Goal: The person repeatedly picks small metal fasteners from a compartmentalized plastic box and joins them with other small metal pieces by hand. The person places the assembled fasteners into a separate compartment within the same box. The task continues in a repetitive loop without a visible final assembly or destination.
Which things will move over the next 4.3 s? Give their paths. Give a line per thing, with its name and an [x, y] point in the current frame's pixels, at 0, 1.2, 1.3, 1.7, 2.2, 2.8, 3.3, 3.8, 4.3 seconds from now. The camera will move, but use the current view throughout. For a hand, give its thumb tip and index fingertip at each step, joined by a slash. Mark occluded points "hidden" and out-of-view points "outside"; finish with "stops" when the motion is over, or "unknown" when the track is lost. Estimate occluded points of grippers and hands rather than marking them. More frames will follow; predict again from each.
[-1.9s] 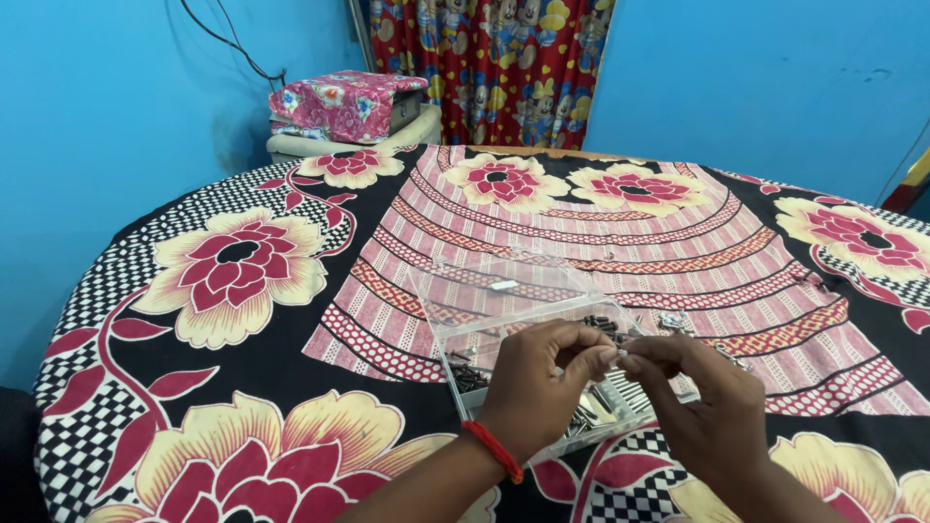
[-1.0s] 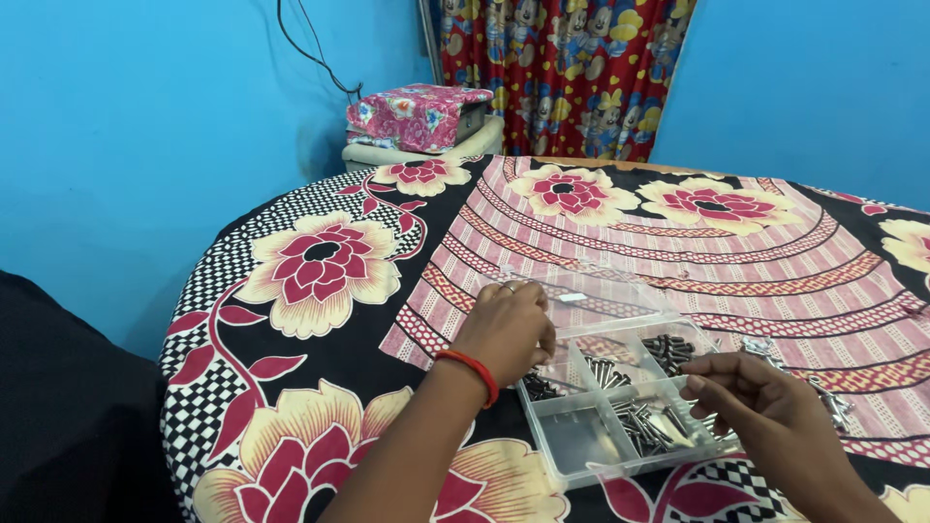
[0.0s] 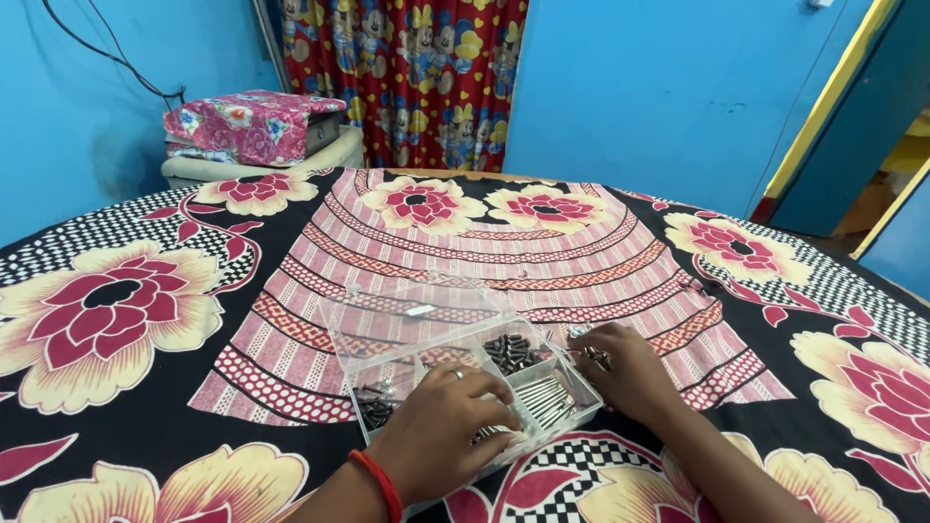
small metal screw: hidden [519, 366] [518, 367] [497, 358] hidden hidden hidden hidden hidden
left hand: [510, 445]/[513, 432] [516, 383]/[515, 361] [517, 387]/[513, 365] [490, 372]/[494, 350] [378, 392]/[391, 381] [415, 391]/[428, 383] [442, 393]/[447, 388] [510, 397]/[517, 363] [465, 366]/[463, 354]
right hand: [579, 359]/[575, 345] [538, 375]/[539, 347] [540, 375]/[542, 349] [537, 375]/[540, 342] [569, 338]/[568, 319] [581, 358]/[579, 327] [584, 347]/[584, 323] [535, 371]/[528, 340] [527, 374]/[517, 345]

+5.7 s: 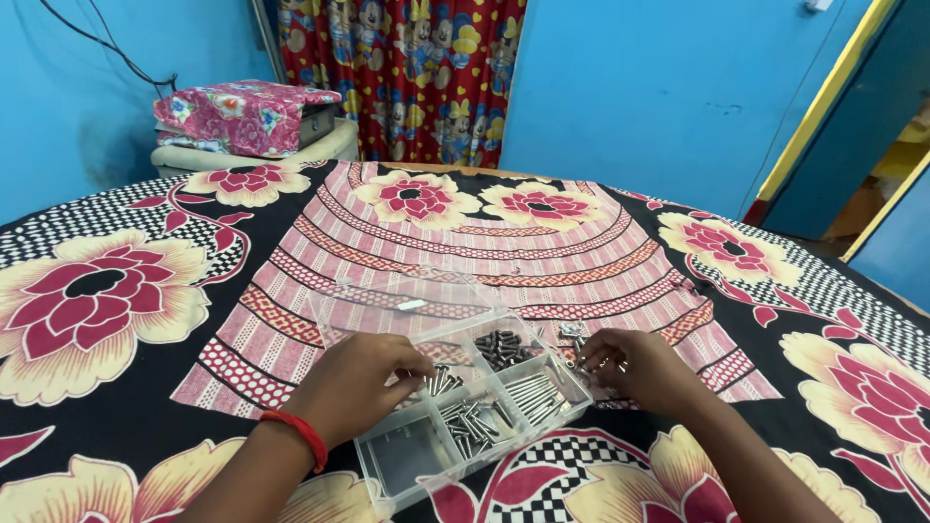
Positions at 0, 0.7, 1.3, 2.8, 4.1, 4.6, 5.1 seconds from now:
small metal screw: hidden hidden hidden hidden [554, 330] [510, 370] [512, 361]
left hand: [417, 385]/[430, 371] [426, 381]/[431, 374] [483, 403]/[488, 387] [416, 394]/[440, 383] [479, 385]/[487, 365] [504, 390]/[508, 364] [483, 361]/[502, 358]
right hand: [597, 378]/[585, 358] [591, 363]/[583, 346] [535, 356]/[545, 340] [585, 350]/[577, 336] [573, 331]/[564, 326] [530, 369]/[526, 363] [544, 358]/[532, 358]

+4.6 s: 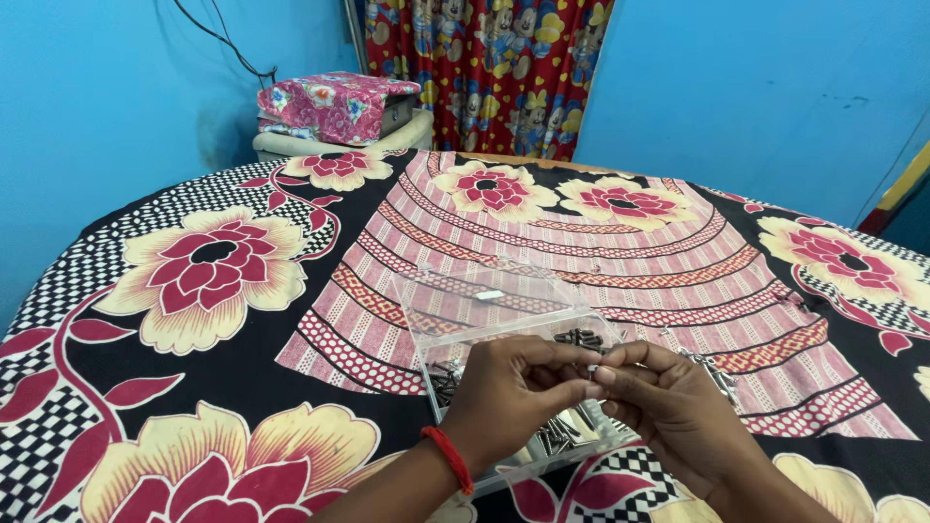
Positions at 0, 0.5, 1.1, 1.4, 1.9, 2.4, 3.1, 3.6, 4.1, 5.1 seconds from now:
left hand: [591, 389]/[595, 364] [568, 358]/[586, 357] [475, 360]/[483, 355] [526, 364]/[536, 352] [581, 383]/[592, 360] [574, 355]/[578, 361] [482, 376]/[501, 369] [506, 361]/[519, 361] [594, 394]/[595, 350] [537, 361]/[538, 338]
right hand: [612, 372]/[607, 365] [629, 362]/[615, 361] [604, 378]/[594, 377] [606, 383]/[577, 374] [610, 377]/[600, 368] [630, 354]/[609, 360] [655, 362]/[644, 326] [664, 356]/[665, 347] [636, 354]/[626, 347] [688, 323]/[678, 316]

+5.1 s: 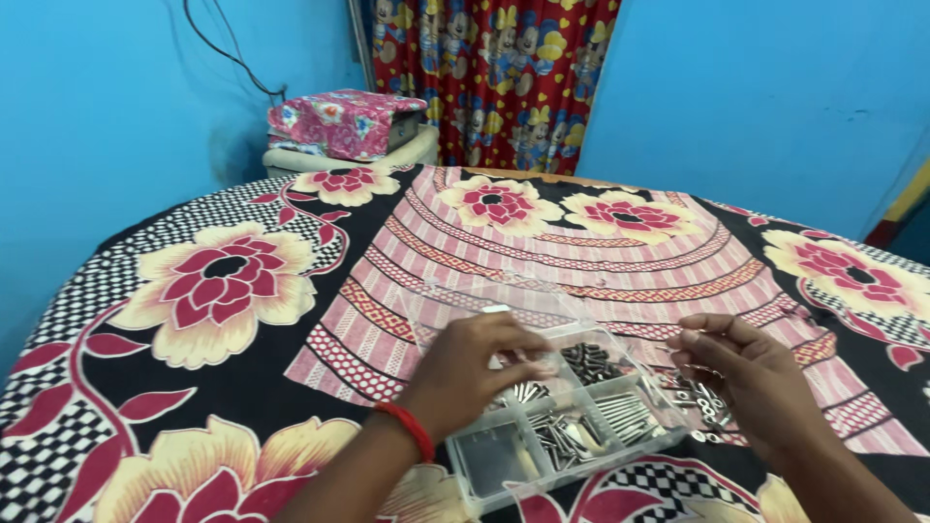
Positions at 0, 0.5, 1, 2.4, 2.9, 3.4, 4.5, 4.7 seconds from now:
small metal screw: hidden hidden [655, 353] [607, 380] hidden hidden hidden hidden
left hand: [543, 378]/[545, 354] [493, 388]/[508, 373] [534, 377]/[543, 364] [595, 399]/[593, 386] [496, 385]/[499, 380] [497, 381]/[504, 380] [526, 383]/[531, 380] [553, 395]/[560, 385]
right hand: [697, 338]/[687, 331] [671, 386]/[669, 369] [670, 363]/[666, 355] [622, 389]/[613, 378] [680, 348]/[669, 342] [695, 363]/[692, 347] [677, 370]/[673, 359] [657, 361]/[659, 361]

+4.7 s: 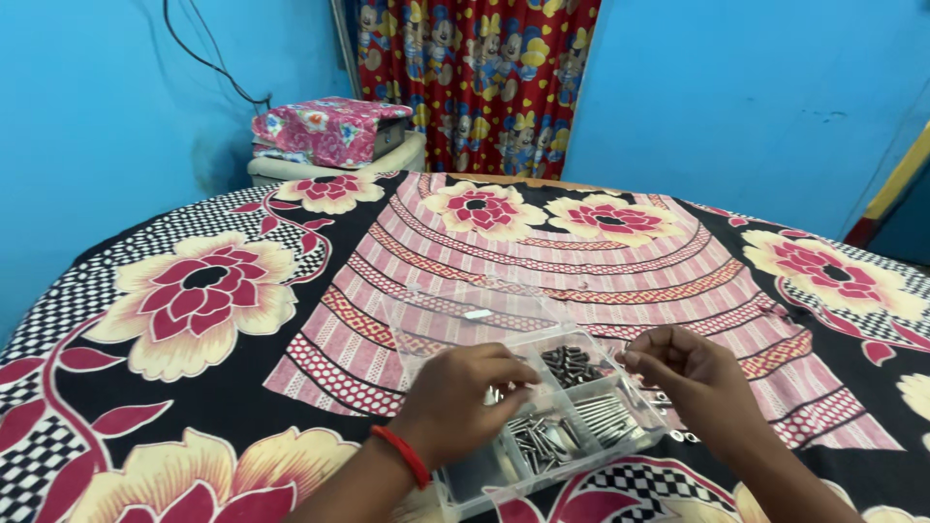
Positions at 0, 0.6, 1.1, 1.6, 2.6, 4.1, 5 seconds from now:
small metal screw: [622, 356] [576, 390] hidden hidden hidden hidden hidden
left hand: [527, 397]/[534, 387] [577, 410]/[583, 413] [541, 386]/[539, 378] [466, 388]/[466, 391] [500, 395]/[500, 393] [563, 427]/[558, 405] [558, 411]/[561, 395]
right hand: [632, 360]/[635, 360] [596, 406]/[597, 387] [615, 391]/[611, 366] [674, 350]/[678, 338] [653, 372]/[649, 360] [586, 406]/[584, 377] [589, 399]/[579, 386]

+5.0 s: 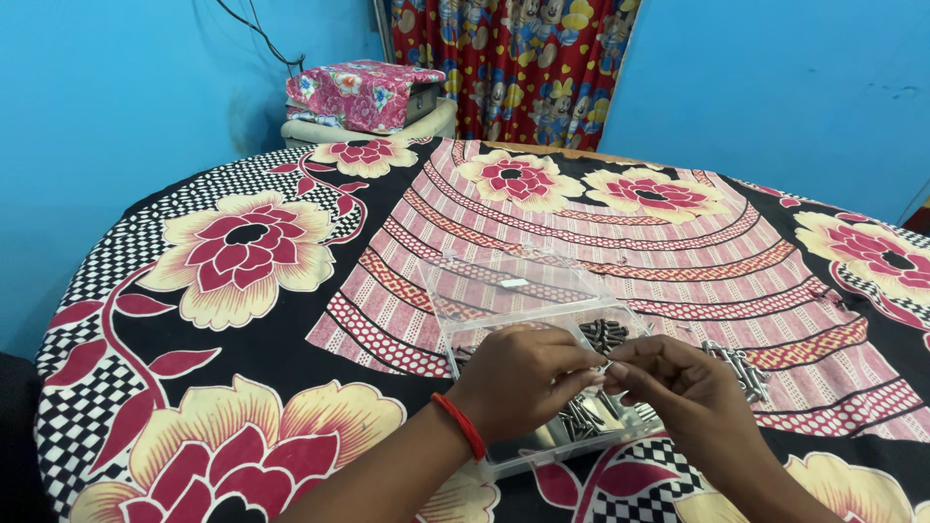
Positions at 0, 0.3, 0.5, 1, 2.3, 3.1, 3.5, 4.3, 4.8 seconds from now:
small metal screw: hidden hidden hidden hidden hidden hidden [659, 353] [606, 370] hidden
left hand: [595, 383]/[599, 367] [589, 368]/[596, 359] [590, 377]/[595, 364] [541, 343]/[533, 333] [548, 374]/[550, 369] [548, 374]/[552, 372] [586, 382]/[590, 362] [617, 394]/[613, 364] [537, 335]/[535, 318]
right hand: [625, 373]/[614, 361] [622, 376]/[611, 368] [620, 376]/[609, 373] [629, 373]/[623, 357] [744, 365]/[745, 355] [735, 370]/[727, 341] [681, 345]/[667, 323] [630, 368]/[614, 343] [648, 361]/[633, 340]

